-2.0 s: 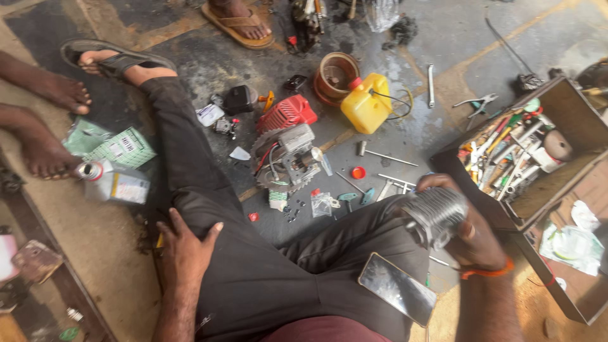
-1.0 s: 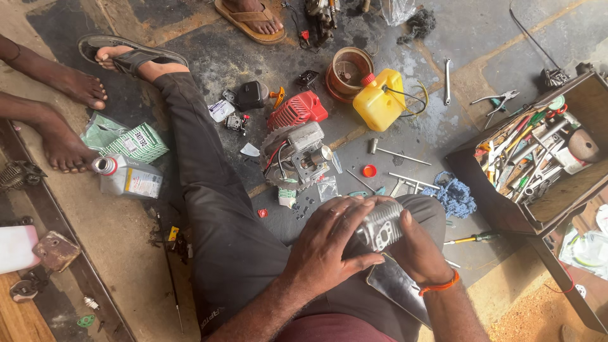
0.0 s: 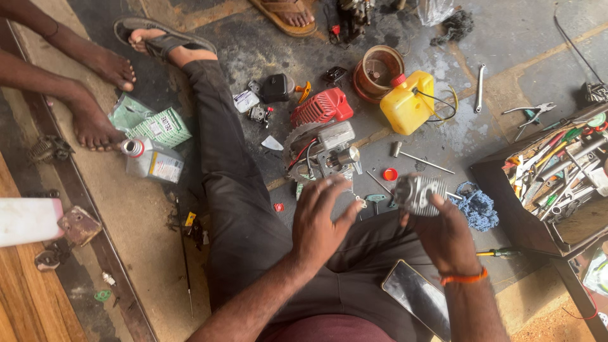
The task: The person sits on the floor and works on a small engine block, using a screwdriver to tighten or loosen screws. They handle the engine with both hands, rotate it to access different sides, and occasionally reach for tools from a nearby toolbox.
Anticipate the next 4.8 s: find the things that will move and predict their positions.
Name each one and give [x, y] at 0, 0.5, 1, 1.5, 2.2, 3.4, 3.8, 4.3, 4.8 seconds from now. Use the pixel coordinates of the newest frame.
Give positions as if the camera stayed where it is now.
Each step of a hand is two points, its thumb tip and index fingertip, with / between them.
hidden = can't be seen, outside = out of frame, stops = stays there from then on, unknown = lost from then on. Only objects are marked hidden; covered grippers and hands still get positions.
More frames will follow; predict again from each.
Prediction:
finned silver engine cylinder: [420, 195] [395, 155] [389, 155] [386, 154] [386, 154] [392, 152] stops
left hand: [361, 206]/[348, 183] [360, 175]/[346, 157] [361, 178]/[349, 169] [362, 176]/[350, 171] [362, 176]/[351, 172] [364, 172]/[359, 171] [363, 176]/[353, 172] [363, 171]/[353, 169] [363, 170]/[354, 167]
right hand: [435, 200]/[410, 185] [391, 149]/[390, 143] [378, 153]/[380, 142] [373, 155]/[378, 140] [373, 158]/[382, 140] [378, 162]/[393, 141] [379, 163]/[389, 143] [381, 157]/[387, 138] [379, 158]/[387, 138]

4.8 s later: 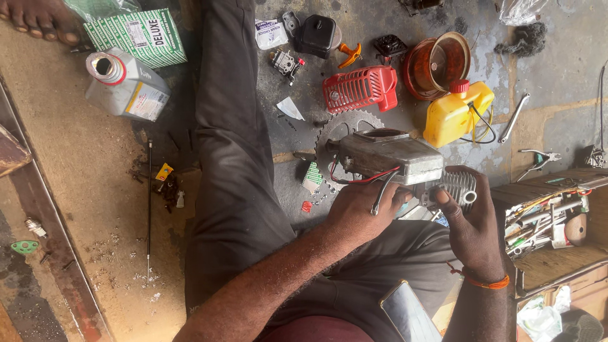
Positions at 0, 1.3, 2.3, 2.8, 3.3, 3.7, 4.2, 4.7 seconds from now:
left hand: [408, 197]/[398, 189] [408, 198]/[395, 194] [407, 198]/[398, 189] [407, 206]/[405, 173] [403, 195]/[404, 171] [404, 199]/[405, 175] stops
right hand: [437, 193]/[450, 170] [437, 196]/[451, 172] [430, 198]/[451, 172] [432, 192]/[447, 168] [427, 189]/[443, 162] [430, 193]/[446, 161] stops

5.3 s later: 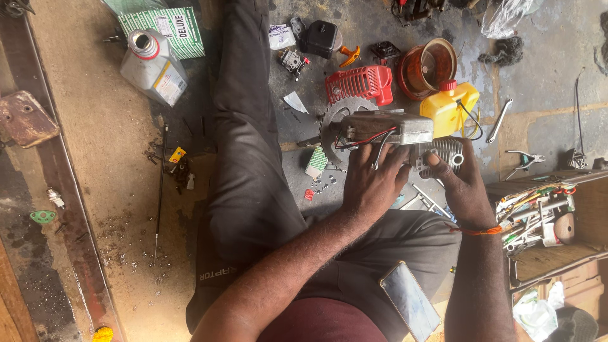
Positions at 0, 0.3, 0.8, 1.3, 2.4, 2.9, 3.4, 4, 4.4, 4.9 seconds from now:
right hand: [431, 158]/[439, 133] [430, 158]/[439, 136] [431, 157]/[439, 134] [427, 165]/[437, 141] [423, 167]/[438, 140] [473, 146]/[430, 133] [463, 142]/[424, 129] [462, 139]/[422, 125] [463, 141]/[416, 127] [460, 143]/[423, 126]

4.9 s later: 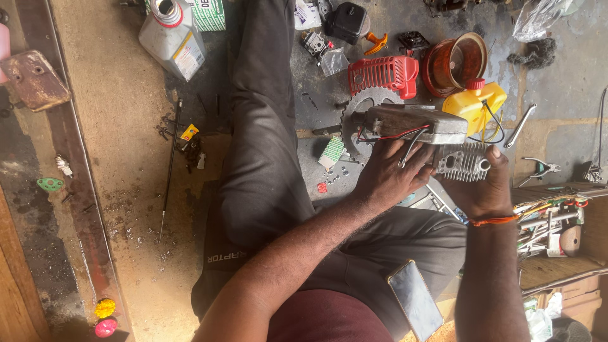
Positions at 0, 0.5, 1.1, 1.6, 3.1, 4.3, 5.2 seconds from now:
finned silver engine cylinder: [462, 161] [463, 161] [462, 163] [456, 155] [459, 150] [446, 150] [432, 147]
grey engine crankcase with wires: [415, 127] [416, 130] [417, 129] [413, 126] [434, 122] [426, 122] [433, 112]
left hand: [427, 171]/[432, 138] [425, 171]/[431, 144] [425, 171]/[431, 145] [423, 163]/[428, 133] [463, 150]/[440, 142] [461, 138]/[436, 139] [454, 127]/[437, 124]
right hand: [492, 150]/[452, 128] [443, 165]/[464, 145] [446, 160]/[460, 145] [496, 134]/[461, 122] [495, 135]/[457, 124] [471, 134]/[454, 135] [445, 148]/[432, 135]

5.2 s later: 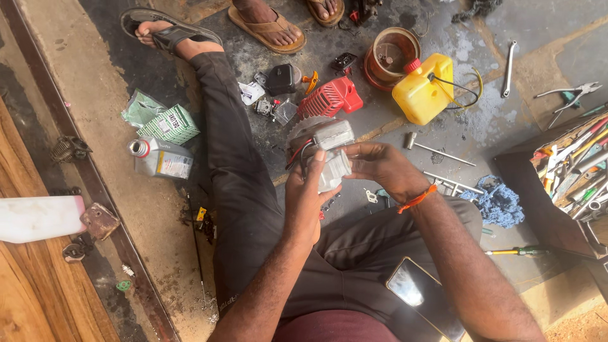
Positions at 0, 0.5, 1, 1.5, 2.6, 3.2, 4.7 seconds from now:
finned silver engine cylinder: [333, 169] [332, 169] [336, 170] [336, 174] [338, 173] [339, 175] [371, 162]
grey engine crankcase with wires: [318, 144] [318, 145] [320, 148] [318, 153] [313, 157] [314, 158] [331, 162]
left hand: [318, 155]/[326, 151] [320, 156]/[325, 151] [324, 159]/[331, 156] [329, 164]/[336, 162] [335, 161]/[335, 157] [332, 161]/[337, 159] [313, 193]/[281, 168]
right hand: [351, 162]/[342, 156] [347, 168]/[335, 157] [349, 166]/[339, 159] [349, 162]/[337, 158] [353, 151]/[339, 167] [348, 157]/[334, 159] [362, 166]/[374, 143]

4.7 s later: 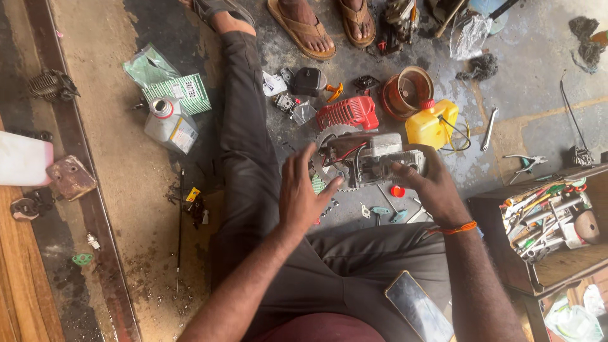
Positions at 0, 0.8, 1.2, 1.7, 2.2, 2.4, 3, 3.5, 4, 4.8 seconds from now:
finned silver engine cylinder: [402, 165] [395, 165] [402, 166] [411, 171] [410, 176] [409, 178] [407, 179] [401, 176] [400, 177] [382, 174]
left hand: [340, 182]/[317, 149] [347, 167]/[347, 130] [368, 190]/[363, 173] [386, 191]/[375, 158] [383, 189]/[379, 164] [381, 191]/[379, 171] [381, 191]/[376, 172] [380, 190]/[376, 173] [377, 191]/[375, 176] [383, 170]/[379, 167]
right hand: [396, 167]/[405, 149] [408, 152]/[398, 142] [408, 151]/[398, 146] [413, 156]/[402, 152] [402, 166]/[402, 168] [397, 174]/[403, 166] [395, 172]/[401, 169] [387, 175]/[407, 172] [401, 170]/[406, 161] [397, 159]/[380, 152]

